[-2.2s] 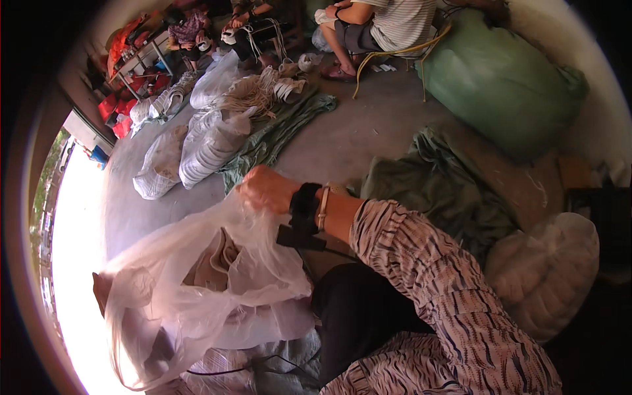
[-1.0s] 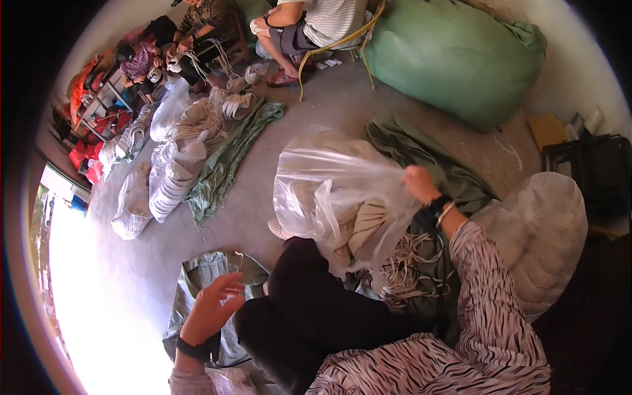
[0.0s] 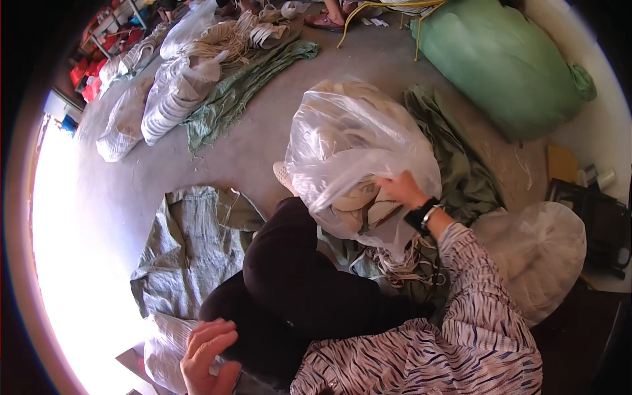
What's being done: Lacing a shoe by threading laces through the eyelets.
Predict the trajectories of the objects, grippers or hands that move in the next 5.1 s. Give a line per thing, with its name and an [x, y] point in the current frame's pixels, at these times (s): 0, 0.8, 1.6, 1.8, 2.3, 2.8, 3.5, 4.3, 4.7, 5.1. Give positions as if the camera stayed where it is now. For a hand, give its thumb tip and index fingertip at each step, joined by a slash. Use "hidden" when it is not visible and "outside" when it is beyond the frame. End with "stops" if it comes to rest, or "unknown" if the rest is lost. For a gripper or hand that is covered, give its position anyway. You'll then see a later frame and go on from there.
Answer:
stack of beige shoe uppers: hidden hidden [434, 146] [451, 117] [504, 23] [175, 116] [122, 261] [232, 318] [248, 294] [223, 308]
beige sneaker upper with grey stripes: hidden hidden hidden hidden hidden hidden hidden [237, 320] [252, 298] [266, 299]
right hand: [374, 183]/[376, 184] [421, 193]/[407, 187] [478, 171]/[474, 165] [485, 162]/[471, 157] [517, 122]/[492, 92] [319, 114]/[289, 88] [143, 204]/[138, 182] [302, 348]/[269, 345] [246, 278]/[229, 230] [282, 262]/[281, 248]

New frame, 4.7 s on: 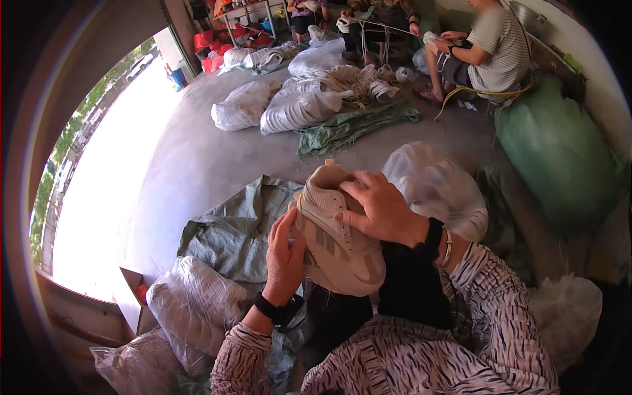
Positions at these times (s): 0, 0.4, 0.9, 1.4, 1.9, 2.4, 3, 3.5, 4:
stack of beige shoe uppers: [338, 232] [307, 240] [325, 243] [337, 247] [318, 254] [301, 240] hidden hidden hidden
beige sneaker upper with grey stripes: [339, 237] [344, 248] [404, 188] [264, 216] [324, 249] [324, 245] [339, 274] [345, 271] [345, 274]
left hand: [298, 236]/[296, 211] [292, 244]/[288, 215] [306, 239]/[286, 227] [302, 232]/[295, 220] [295, 269]/[300, 260] [293, 218]/[291, 199] [343, 280]/[329, 243] [345, 275]/[334, 233] [348, 281]/[336, 235]
right hand: [346, 218]/[349, 186] [371, 222]/[372, 216] [417, 150]/[408, 151] [354, 154]/[331, 156] [337, 224]/[338, 211] [331, 206]/[328, 195] [357, 265]/[357, 234] [372, 257]/[374, 242] [357, 251]/[362, 239]

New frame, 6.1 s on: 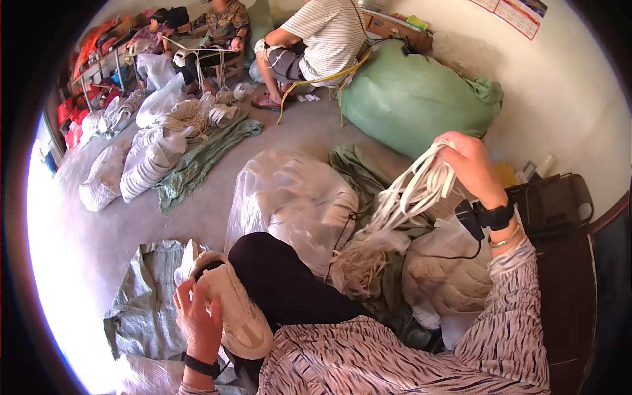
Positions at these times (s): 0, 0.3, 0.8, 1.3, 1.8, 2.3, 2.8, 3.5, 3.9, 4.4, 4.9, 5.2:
bundle of cream shoelaces: [413, 193] [422, 173] [169, 317] [258, 374] [286, 336] [315, 329] [283, 345] stops
single cream shoelace: hidden hidden hidden hidden hidden hidden [290, 257] [308, 280] [279, 330] [325, 309] [300, 276] [301, 278]
left hand: [213, 301]/[203, 286] [219, 297]/[211, 281] [260, 384]/[207, 273] outside/[162, 394] [249, 346]/[239, 313] [284, 342]/[281, 339] [231, 323]/[240, 333] [279, 317]/[279, 313] [275, 329]/[268, 333] [229, 312]/[216, 312] [240, 314]/[220, 312] [240, 311]/[218, 309]
right hand: [444, 151]/[436, 146] [459, 113]/[451, 103] [191, 317]/[173, 311] [328, 328]/[322, 331] [313, 320]/[303, 315] [338, 305]/[337, 305] [341, 209]/[340, 219] [271, 329]/[252, 320] [283, 327]/[282, 331] [224, 277]/[226, 277] [261, 307]/[257, 303] [256, 301]/[256, 297]

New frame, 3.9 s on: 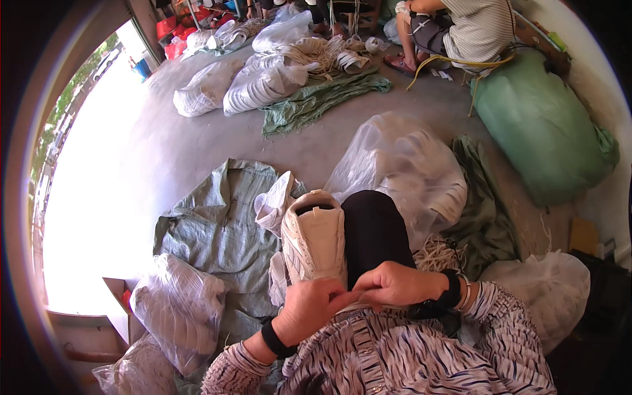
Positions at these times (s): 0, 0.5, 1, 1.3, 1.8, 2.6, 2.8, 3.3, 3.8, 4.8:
beige sneaker upper with grey stripes: [314, 240] [315, 253] [316, 247] [319, 245] [320, 242] [325, 242] [327, 237] [325, 236] [325, 239] [310, 242]
single cream shoelace: [354, 299] [407, 296] [400, 253] [400, 256] [396, 263] [404, 265] [400, 264] [402, 263] [346, 264] [334, 276]
left hand: [350, 296]/[339, 297] [310, 260]/[295, 256] [319, 266]/[299, 256] [320, 263]/[298, 253] [317, 262]/[298, 252] [317, 285]/[328, 262] [317, 280]/[322, 265] [323, 270]/[326, 262] [319, 271]/[320, 263] [90, 331]/[77, 331]
right hand: [361, 299]/[355, 301] [321, 224]/[321, 225] [345, 268]/[343, 263] [343, 260]/[345, 256] [329, 263]/[333, 264] [346, 264]/[348, 258] [336, 261]/[340, 258] [336, 263]/[339, 261] [354, 272]/[353, 264] [594, 221]/[592, 211]

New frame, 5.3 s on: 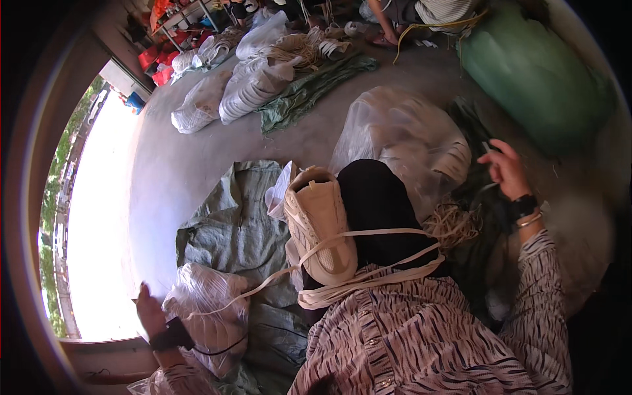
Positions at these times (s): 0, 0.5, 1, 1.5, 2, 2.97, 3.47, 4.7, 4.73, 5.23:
beige sneaker upper with grey stripes: [320, 225] [316, 215] [322, 210] [323, 209] [331, 217] [328, 216] [332, 218] [342, 223] [342, 224] [339, 227]
single cream shoelace: [336, 237] [348, 243] [348, 245] [352, 250] [334, 228] hidden hidden [368, 226] [368, 227] [346, 237]
left hand: [145, 296]/[141, 287] [336, 224]/[332, 220] [338, 228]/[333, 228] [341, 234]/[334, 231] [320, 203]/[327, 217] [331, 233]/[336, 207] [343, 225]/[339, 221] [298, 232]/[304, 228] [300, 231]/[307, 227] [320, 251]/[320, 253]
right hand: [498, 156]/[494, 146] [354, 240]/[356, 239] [350, 235]/[355, 233] [343, 237]/[348, 252] [349, 238]/[345, 221] [346, 232]/[344, 230] [354, 232]/[353, 227] [526, 126]/[523, 127] [544, 132]/[542, 132] [363, 255]/[366, 254]

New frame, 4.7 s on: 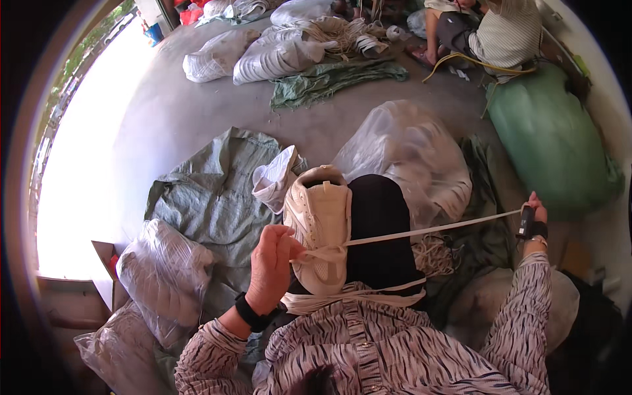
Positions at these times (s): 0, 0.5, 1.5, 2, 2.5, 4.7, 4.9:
beige sneaker upper with grey stripes: [319, 231] [308, 230] [297, 239] [299, 242] [304, 239] [298, 245] [298, 245]
single cream shoelace: [348, 243] [329, 251] [312, 243] [299, 267] [305, 266] [481, 176] [432, 178]
left hand: [285, 235]/[292, 232] [300, 259]/[299, 261] [307, 254]/[303, 258] [313, 252]/[307, 228] [305, 258]/[301, 246] [376, 220]/[378, 227] [357, 225]/[359, 231]
right hand: [534, 193]/[532, 193] [342, 273]/[344, 271] [315, 238]/[311, 249] [318, 246]/[311, 244] [314, 249]/[315, 250] unknown

